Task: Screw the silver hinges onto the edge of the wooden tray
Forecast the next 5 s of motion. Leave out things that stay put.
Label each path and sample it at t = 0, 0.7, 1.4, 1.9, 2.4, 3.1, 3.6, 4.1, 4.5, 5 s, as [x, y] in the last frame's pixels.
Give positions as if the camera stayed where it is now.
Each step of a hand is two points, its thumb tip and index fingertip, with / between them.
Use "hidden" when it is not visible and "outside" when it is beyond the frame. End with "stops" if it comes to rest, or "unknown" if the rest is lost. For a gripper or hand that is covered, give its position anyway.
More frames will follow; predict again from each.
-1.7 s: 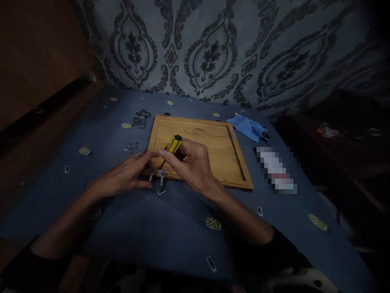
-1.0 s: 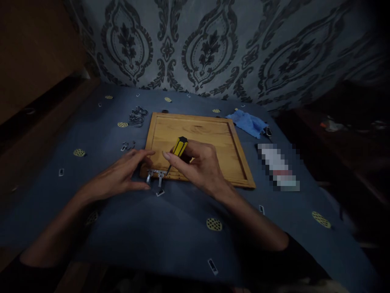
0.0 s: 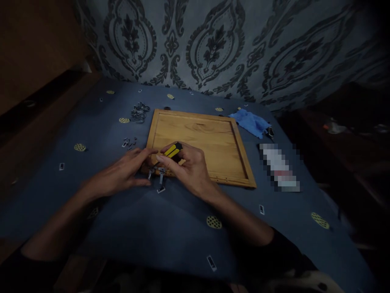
yellow and black screwdriver: [170, 154] [156, 152] [155, 149] [156, 149] [162, 137] [174, 146] [180, 150] stops
left hand: [154, 180]/[160, 154] [152, 180]/[157, 158] [152, 180]/[158, 150] [153, 180]/[157, 155] [153, 180]/[158, 156] [152, 181]/[157, 154] [156, 183]/[162, 154] [164, 185]/[167, 158] [163, 183]/[166, 159] [162, 181]/[165, 160]
right hand: [154, 154]/[161, 160] [139, 158]/[157, 163] [141, 153]/[160, 161] [142, 155]/[160, 163] [146, 142]/[155, 149] [158, 149]/[167, 156] [165, 153]/[172, 158] [165, 153]/[173, 161] stops

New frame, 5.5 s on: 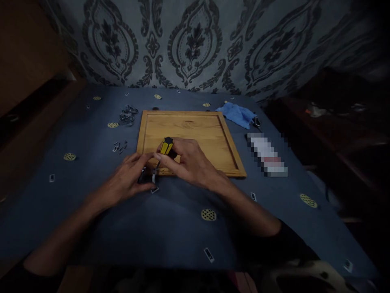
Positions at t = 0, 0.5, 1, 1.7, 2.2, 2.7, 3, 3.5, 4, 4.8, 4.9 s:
left hand: [154, 182]/[155, 161] [154, 181]/[155, 161] [155, 181]/[152, 167] [153, 181]/[153, 158] [155, 181]/[156, 160] [113, 143]/[116, 139] [117, 152]/[120, 153] [116, 152]/[117, 156] [117, 151]/[116, 154] [140, 166]/[136, 166] [142, 166]/[139, 168]
right hand: [152, 153]/[162, 160] [153, 153]/[162, 161] [152, 155]/[166, 163] [157, 152]/[166, 162] [157, 152]/[170, 161] [153, 154]/[163, 163] [152, 155]/[161, 164] [152, 154]/[162, 163] [153, 153]/[169, 161] stops

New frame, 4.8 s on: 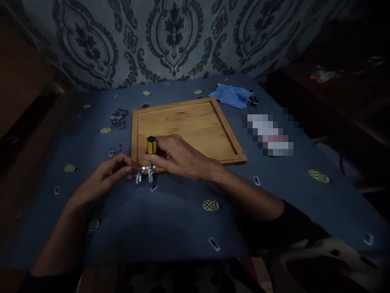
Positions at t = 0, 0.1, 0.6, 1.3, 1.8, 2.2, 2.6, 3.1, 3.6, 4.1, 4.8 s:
left hand: [134, 168]/[131, 168] [136, 167]/[134, 169] [146, 167]/[146, 169] [151, 168]/[148, 172] [153, 168]/[153, 169] [154, 168]/[153, 169] [154, 169]/[152, 170] [154, 169]/[153, 169] [153, 168]/[148, 171] [153, 182]/[150, 163] [154, 181]/[149, 156]
right hand: [141, 153]/[160, 159] [141, 153]/[160, 159] [140, 154]/[157, 160] [140, 155]/[158, 160] [140, 155]/[157, 159] [141, 155]/[156, 159] [141, 155]/[156, 159] [141, 155]/[155, 159] [142, 154]/[155, 160] [142, 154]/[156, 160] [138, 158]/[150, 162]

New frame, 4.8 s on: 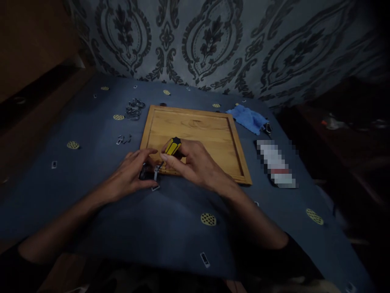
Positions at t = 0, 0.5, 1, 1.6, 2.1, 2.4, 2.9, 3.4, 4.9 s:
yellow and black screwdriver: [171, 150] [171, 152] [169, 152] [162, 150] [159, 148] [160, 145] [163, 144] [165, 142] [158, 147]
left hand: [157, 180]/[158, 154] [157, 180]/[158, 154] [157, 180]/[159, 155] [156, 179]/[157, 157] [157, 179]/[153, 160] [157, 178]/[154, 161] [157, 178]/[155, 160] [157, 178]/[156, 158] [158, 178]/[154, 164]
right hand: [156, 154]/[164, 160] [154, 156]/[161, 162] [155, 156]/[162, 164] [145, 156]/[156, 157] [147, 157]/[159, 158] [152, 156]/[155, 148] [150, 148]/[172, 150] [151, 145]/[176, 149] [147, 154]/[160, 154]

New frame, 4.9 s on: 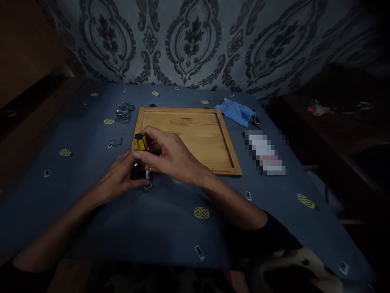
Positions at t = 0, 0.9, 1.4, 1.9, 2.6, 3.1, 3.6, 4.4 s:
yellow and black screwdriver: [141, 145] [144, 140] [142, 142] [140, 143] [142, 143] [144, 145] [148, 139] [144, 145]
right hand: [130, 152]/[144, 152] [134, 146]/[153, 150] [131, 147]/[149, 153] [135, 150]/[146, 151] [134, 150]/[147, 151] [132, 153]/[142, 148] [132, 145]/[154, 147] [131, 150]/[149, 151]

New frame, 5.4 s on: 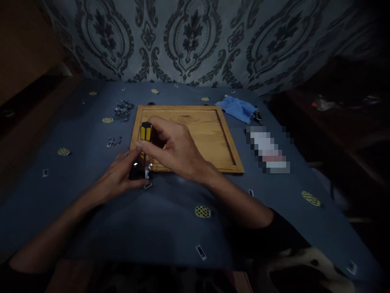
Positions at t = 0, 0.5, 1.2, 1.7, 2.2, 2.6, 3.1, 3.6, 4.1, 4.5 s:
yellow and black screwdriver: [146, 136] [153, 131] [147, 138] [137, 146] [139, 145] [134, 147] [134, 143] [139, 139] [136, 142] [136, 143]
left hand: [149, 178]/[146, 158] [150, 179]/[147, 157] [149, 178]/[148, 155] [149, 178]/[146, 162] stops
right hand: [131, 138]/[153, 144] [138, 133]/[160, 140] [136, 141]/[159, 145] [128, 149]/[152, 155] [130, 150]/[148, 150] [127, 154]/[141, 156] [127, 150]/[140, 151] [129, 147]/[143, 149] [130, 150]/[141, 151] [129, 152]/[142, 150]

